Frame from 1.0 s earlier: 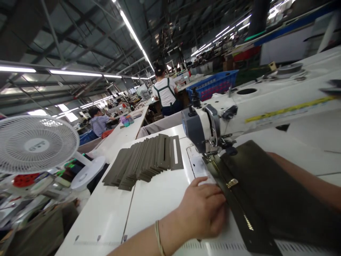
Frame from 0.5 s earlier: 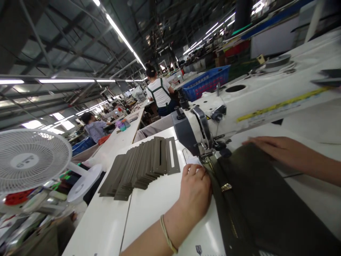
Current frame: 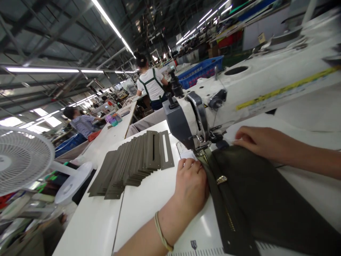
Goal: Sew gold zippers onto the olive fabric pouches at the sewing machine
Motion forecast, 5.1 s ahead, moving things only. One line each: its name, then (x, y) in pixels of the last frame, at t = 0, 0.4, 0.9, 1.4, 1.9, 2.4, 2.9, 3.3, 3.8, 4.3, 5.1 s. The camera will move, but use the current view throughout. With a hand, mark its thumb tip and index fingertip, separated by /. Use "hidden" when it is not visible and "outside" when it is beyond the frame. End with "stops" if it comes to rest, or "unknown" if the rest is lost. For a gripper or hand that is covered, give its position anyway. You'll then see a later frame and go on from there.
olive fabric pouch with gold zipper and slotted trim: (253, 196) (254, 197) (247, 195) (258, 196) (258, 198) (242, 187) (238, 175) (240, 168) (245, 169) (245, 164) (238, 157)
left hand: (204, 176)/(205, 180) (202, 176)/(205, 180) (197, 174)/(202, 166) (206, 172)/(213, 168) (207, 172)/(212, 168) (204, 170)/(206, 167) (208, 182)/(210, 178) (208, 175)/(209, 174) (215, 190)/(217, 184) (214, 187)/(216, 182) (208, 173)/(209, 171)
right hand: (233, 142)/(238, 145) (231, 142)/(235, 146) (216, 165)/(204, 160) (216, 169)/(204, 158) (217, 175)/(207, 158) (215, 168)/(203, 157) (220, 177)/(206, 166) (219, 171)/(205, 160) (238, 211)/(217, 192) (239, 198)/(218, 193) (228, 188)/(210, 180)

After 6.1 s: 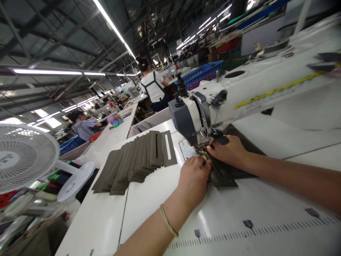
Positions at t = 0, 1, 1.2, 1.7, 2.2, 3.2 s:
olive fabric pouch with gold zipper and slotted trim: (233, 156) (234, 148) (231, 147) (230, 148) (229, 144) (226, 145)
left hand: (210, 169)/(211, 164) (208, 168)/(211, 164) (206, 167)/(209, 162) (210, 174)/(213, 173) (207, 163)/(208, 164) (201, 163)/(204, 166)

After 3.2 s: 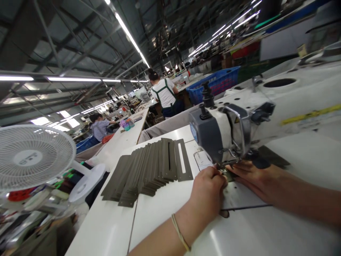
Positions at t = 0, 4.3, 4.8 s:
olive fabric pouch with gold zipper and slotted trim: (256, 164) (293, 208) (291, 203)

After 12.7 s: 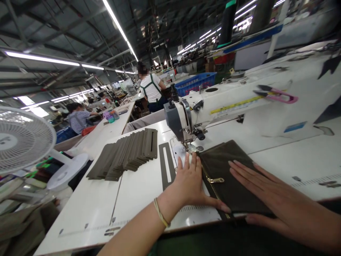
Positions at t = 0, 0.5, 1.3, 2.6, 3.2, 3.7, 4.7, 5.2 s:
olive fabric pouch with gold zipper: (232, 178) (234, 174) (232, 177) (228, 183) (224, 169) (226, 168) (224, 176) (218, 164)
olive slotted zipper trim strip: (167, 166) (167, 166) (171, 179) (205, 188) (199, 180) (193, 177) (204, 182) (200, 172)
left hand: (231, 214)/(199, 156) (227, 208)/(200, 157) (185, 227)/(174, 182) (192, 166)/(195, 163) (193, 169)/(196, 162) (185, 169)/(194, 161) (195, 170)/(196, 166) (191, 161)/(192, 159)
right hand: (242, 216)/(230, 174) (218, 187)/(221, 195) (212, 178)/(198, 166) (209, 175)/(195, 161) (207, 173)/(193, 159) (203, 168)/(196, 157) (210, 175)/(197, 162) (204, 164)/(191, 152)

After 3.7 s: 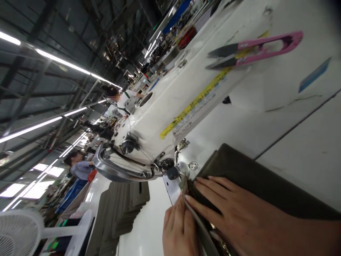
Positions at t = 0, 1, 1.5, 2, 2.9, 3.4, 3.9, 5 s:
olive fabric pouch with gold zipper: (242, 199) (244, 221) (227, 195) (218, 187) (223, 190) (226, 192) (224, 195) (210, 172)
olive slotted zipper trim strip: (201, 228) (222, 229) (211, 208) (206, 200) (207, 203) (209, 205) (201, 204) (193, 183)
left hand: (185, 218)/(193, 198) (199, 215)/(199, 203) (191, 193)/(192, 187) (189, 193)/(192, 185) (190, 192)/(191, 183) (183, 189)/(188, 184) (196, 213)/(197, 202) (188, 190)/(189, 189)
right hand: (205, 223)/(188, 199) (225, 215)/(192, 211) (208, 195)/(180, 189) (213, 201)/(184, 196) (210, 194)/(181, 185) (202, 191)/(174, 182) (238, 252)/outside (208, 210)/(197, 217)

